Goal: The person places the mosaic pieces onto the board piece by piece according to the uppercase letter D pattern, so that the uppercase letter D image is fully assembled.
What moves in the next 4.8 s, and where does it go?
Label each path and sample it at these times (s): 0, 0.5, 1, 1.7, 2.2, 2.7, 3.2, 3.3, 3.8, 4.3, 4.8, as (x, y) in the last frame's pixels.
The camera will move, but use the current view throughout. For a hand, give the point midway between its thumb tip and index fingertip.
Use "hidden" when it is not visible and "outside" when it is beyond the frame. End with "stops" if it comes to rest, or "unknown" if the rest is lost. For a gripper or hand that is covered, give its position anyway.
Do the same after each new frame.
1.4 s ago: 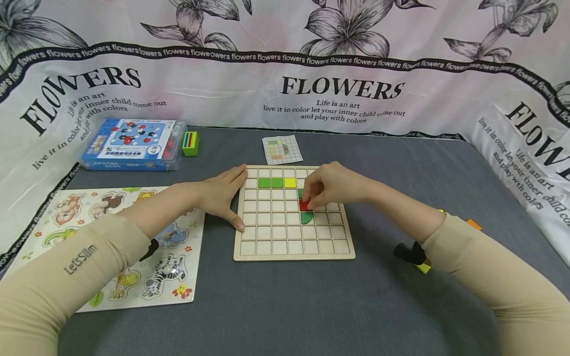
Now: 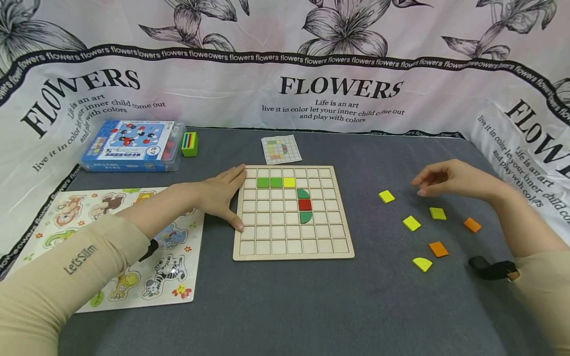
yellow quarter-circle tile: (422, 264) (422, 264) (422, 264) (414, 258) (404, 254) (393, 242) (354, 214) (344, 212) (309, 214) (294, 225) (293, 229)
right hand: (417, 189) (422, 236) (423, 256) (417, 257) (404, 256) (394, 246) (353, 216) (344, 213) (313, 214) (298, 222) (296, 228)

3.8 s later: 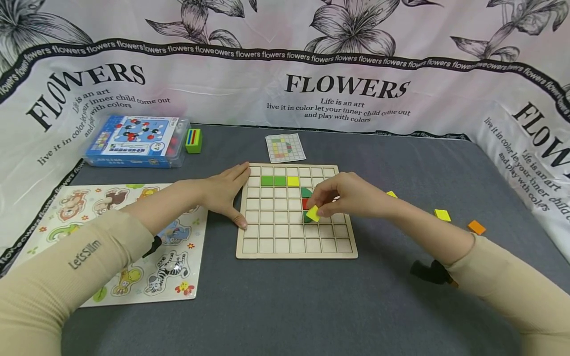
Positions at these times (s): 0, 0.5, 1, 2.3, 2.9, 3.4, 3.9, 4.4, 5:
yellow quarter-circle tile: (313, 214) (298, 224) (296, 228) stops
orange square tile: (476, 227) (476, 227) (476, 227) (476, 227) (476, 227) (476, 227) (476, 227) (477, 228) (469, 216)
right hand: (317, 213) (303, 222) (301, 227) (321, 202) (370, 177) (416, 188) (472, 217) (475, 226) (471, 217)

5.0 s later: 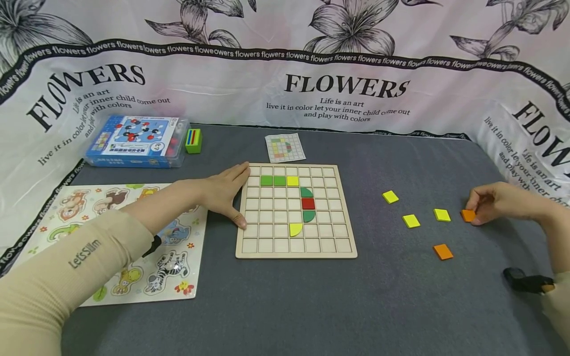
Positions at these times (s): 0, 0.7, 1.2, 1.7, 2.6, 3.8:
orange square tile: (468, 216) (370, 190) (300, 212) (280, 227) stops
right hand: (471, 216) (372, 192) (303, 211) (282, 225) (281, 227) (397, 174)

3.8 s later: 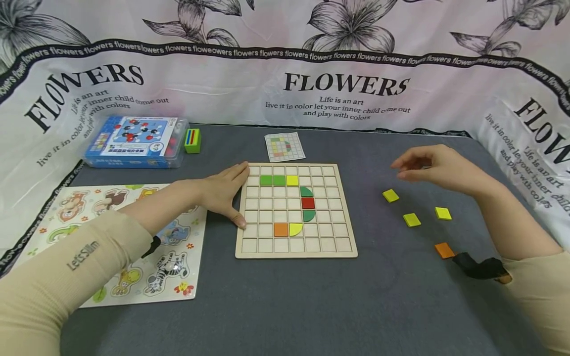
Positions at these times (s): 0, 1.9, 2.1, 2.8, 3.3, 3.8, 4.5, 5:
orange square tile: (444, 250) (430, 243) (428, 242) (417, 235) (350, 204) (289, 210) (265, 227) (265, 231)
right hand: (397, 173) (434, 243) (431, 242) (419, 233) (355, 207) (291, 212) (267, 223) (268, 227)

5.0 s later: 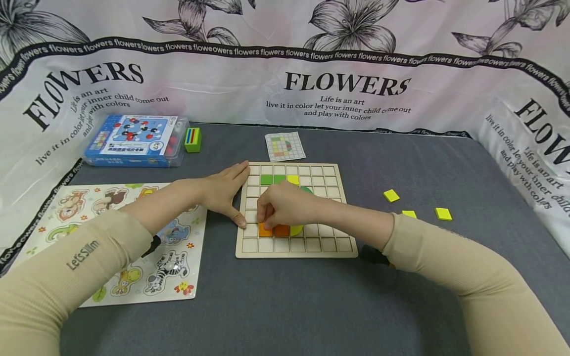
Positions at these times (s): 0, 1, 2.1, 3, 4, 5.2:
yellow square tile: (391, 196) (391, 196) (391, 196) (391, 192) (330, 181) (266, 210)
right hand: (268, 227) (299, 187) (390, 191) (394, 193) (330, 180) (268, 207)

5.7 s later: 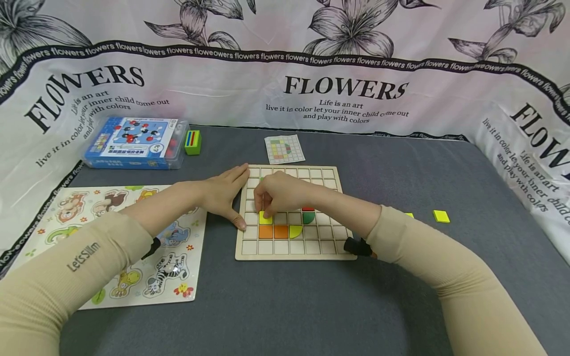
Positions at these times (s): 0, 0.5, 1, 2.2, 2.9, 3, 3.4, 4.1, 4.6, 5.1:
yellow square tile: (410, 216) (410, 216) (410, 216) (410, 216) (410, 216) (410, 216) (410, 216) (405, 213) (352, 192) (300, 183)
right hand: (267, 215) (267, 216) (274, 196) (381, 171) (412, 212) (411, 215) (409, 219) (405, 213) (357, 194) (300, 181)

